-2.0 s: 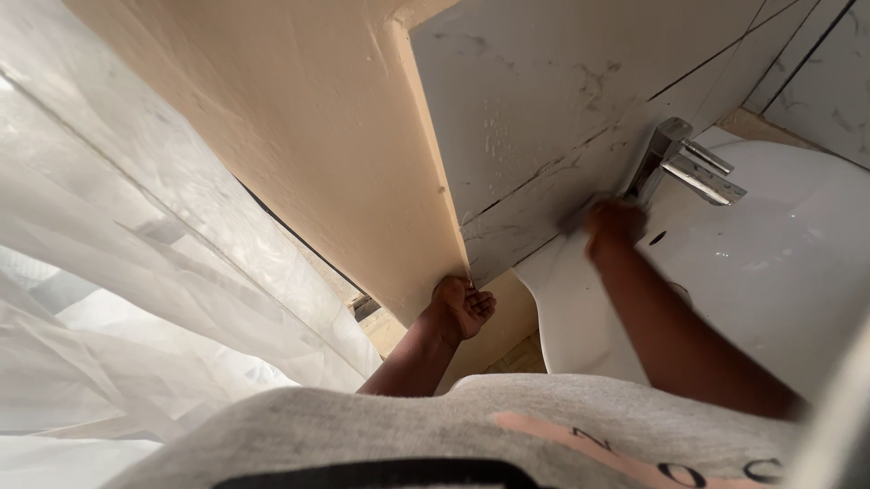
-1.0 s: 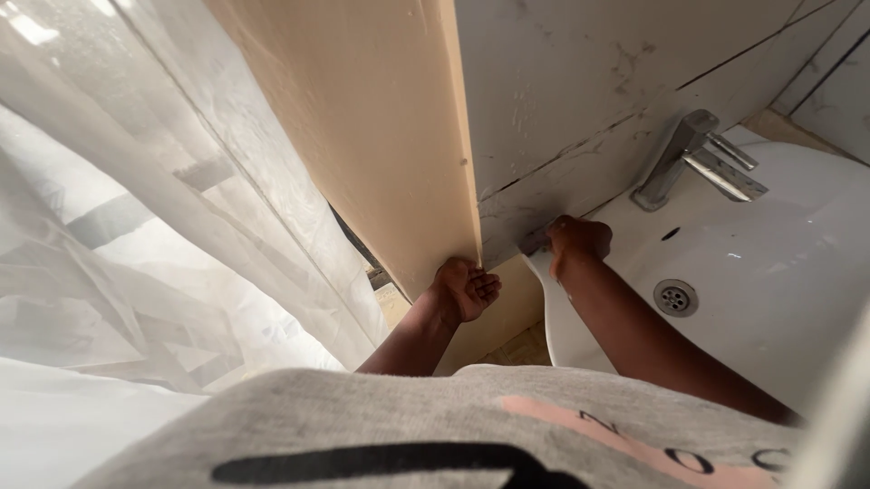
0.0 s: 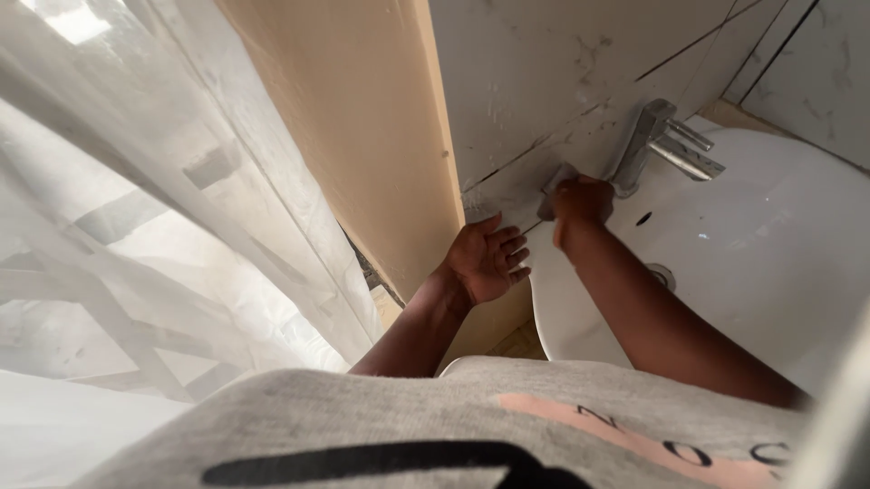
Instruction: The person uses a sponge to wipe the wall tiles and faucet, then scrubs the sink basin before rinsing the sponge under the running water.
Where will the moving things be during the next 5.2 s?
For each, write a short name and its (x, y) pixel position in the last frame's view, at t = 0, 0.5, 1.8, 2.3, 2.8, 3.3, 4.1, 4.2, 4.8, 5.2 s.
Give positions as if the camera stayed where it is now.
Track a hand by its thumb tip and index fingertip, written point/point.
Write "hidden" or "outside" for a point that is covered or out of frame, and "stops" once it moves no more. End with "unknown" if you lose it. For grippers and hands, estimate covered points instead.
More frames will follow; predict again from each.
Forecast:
green-grey scouring sponge: (555, 187) (549, 227) (756, 297) (786, 259) outside outside outside outside outside outside
left hand: (504, 212)/(521, 232) (515, 222)/(508, 259) (765, 293)/(754, 289) (752, 253)/(762, 250) (775, 239)/(778, 240) (769, 239)/(774, 238) (774, 247)/(778, 249) (773, 249)/(777, 251) (768, 253)/(774, 255) (758, 224)/(783, 227)
right hand: (571, 175)/(572, 181) (561, 226)/(563, 221) (791, 318)/(762, 302) (836, 305)/(834, 256) outside outside outside outside outside outside

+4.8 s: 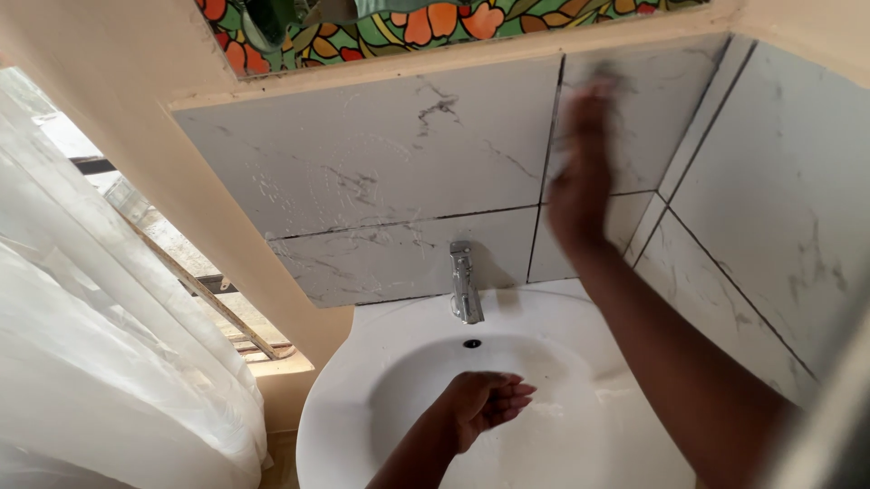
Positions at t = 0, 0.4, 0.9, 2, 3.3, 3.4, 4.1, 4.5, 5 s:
green-grey scouring sponge: (595, 82) (676, 97) (655, 133) (650, 83) (616, 165) (633, 134) (608, 137) (556, 190) (504, 247)
left hand: (504, 376)/(519, 381) (482, 343)/(507, 354) (455, 279)/(492, 281) (448, 317)/(469, 312) (467, 321)/(482, 317) (464, 319)/(481, 315) (463, 328)/(477, 323) stops
right hand: (596, 158)/(583, 97) (649, 167)/(669, 95) (619, 184)/(622, 129) (614, 158)/(621, 91) (624, 136)/(650, 120) (600, 155)/(628, 135) (599, 132)/(599, 152) (553, 179)/(567, 191) (493, 244)/(511, 253)

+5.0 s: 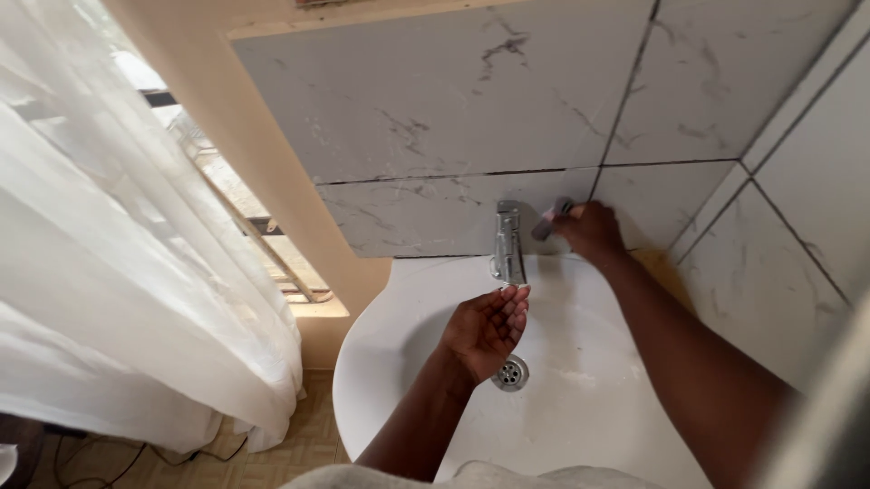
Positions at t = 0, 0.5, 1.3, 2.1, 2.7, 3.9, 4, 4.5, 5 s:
green-grey scouring sponge: (552, 219) (549, 211) (518, 168) (532, 229) (601, 179) (594, 229) (612, 235) (552, 235) (547, 237)
left hand: (498, 293)/(511, 291) (483, 292)/(494, 290) (470, 297)/(481, 295) (465, 295)/(476, 292) (474, 295)/(485, 293) (485, 306)/(498, 304) (476, 305)/(487, 303) (460, 314)/(470, 312) (462, 312)/(473, 310)
right hand: (540, 213)/(558, 225) (545, 219)/(551, 218) (512, 172)/(527, 171) (526, 236)/(539, 238) (608, 155)/(602, 171) (594, 215)/(589, 220) (593, 216)/(589, 222) (575, 208)/(582, 210) (594, 203)/(607, 205)

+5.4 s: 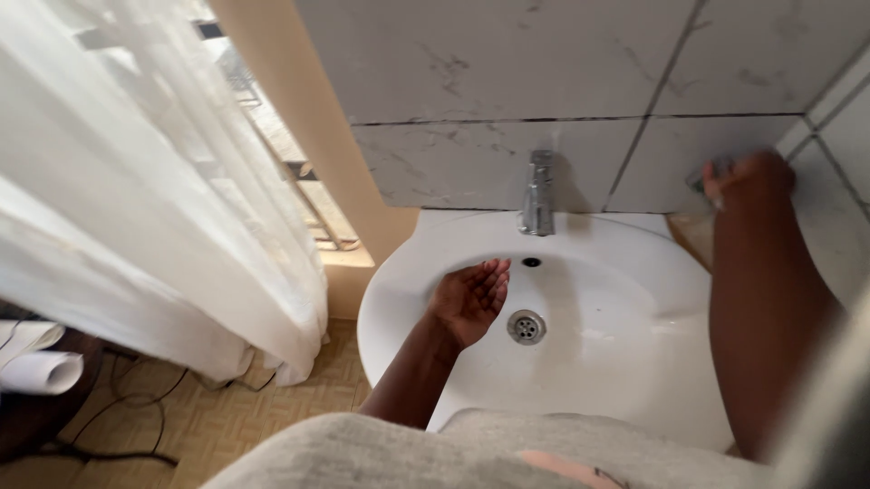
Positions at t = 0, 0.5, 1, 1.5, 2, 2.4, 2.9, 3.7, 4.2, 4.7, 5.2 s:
green-grey scouring sponge: (707, 175) (708, 144) (753, 138) (834, 140) (623, 257) (632, 299) (719, 358) outside outside outside outside
left hand: (486, 266)/(496, 264) (508, 257)/(520, 256) (503, 262)/(517, 261) (515, 265)/(529, 264) (579, 265)/(583, 293) (620, 296)/(638, 292) (759, 392)/(694, 328) outside outside outside outside
right hand: (717, 113)/(731, 121) (674, 147)/(700, 144) (740, 125)/(758, 112) (752, 145)/(759, 132) (664, 285)/(646, 258) (679, 349)/(709, 319) (738, 397)/(741, 383) outside/(822, 488) outside outside outside

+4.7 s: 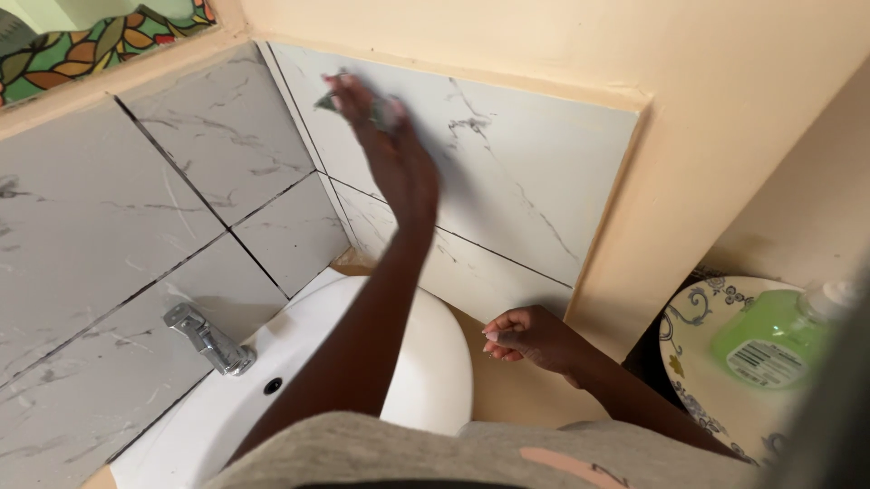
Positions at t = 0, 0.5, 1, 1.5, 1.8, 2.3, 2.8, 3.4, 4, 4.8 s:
green-grey scouring sponge: (359, 103) (325, 128) (322, 96) (335, 87) (342, 111) (322, 85) (329, 116) (334, 147) (374, 165) (399, 113)
left hand: (399, 106)/(348, 72) (343, 119)/(305, 111) (344, 93)/(301, 73) (353, 92)/(316, 70) (360, 106)/(323, 101) (342, 81)/(319, 60) (345, 114)/(309, 105) (350, 143)/(318, 134) (393, 154)/(358, 137) (425, 120)/(375, 98)
right hand: (490, 331)/(489, 340) (489, 243)/(461, 246) (467, 289)/(448, 290) (471, 297)/(457, 301) (475, 293)/(464, 298) (473, 305)/(465, 315) (481, 309)/(473, 318) (480, 318)/(475, 326) (485, 286)/(462, 291) (488, 304)/(471, 314)

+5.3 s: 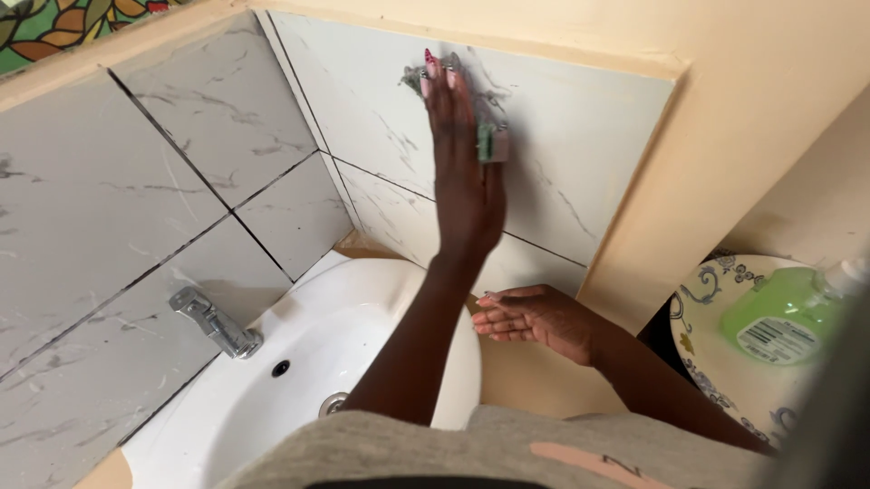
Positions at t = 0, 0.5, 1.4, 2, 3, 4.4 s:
green-grey scouring sponge: (459, 103) (472, 103) (596, 143) (546, 124) (470, 167) (472, 226)
left hand: (483, 131)/(451, 81) (504, 130)/(466, 77) (610, 190)/(592, 128) (566, 158)/(553, 104) (478, 196)/(471, 145) (490, 219)/(461, 215)
right hand: (496, 296)/(480, 305) (493, 304)/(481, 317) (499, 310)/(492, 316) (504, 318)/(499, 331) (502, 324)/(499, 337) (519, 316)/(513, 323)

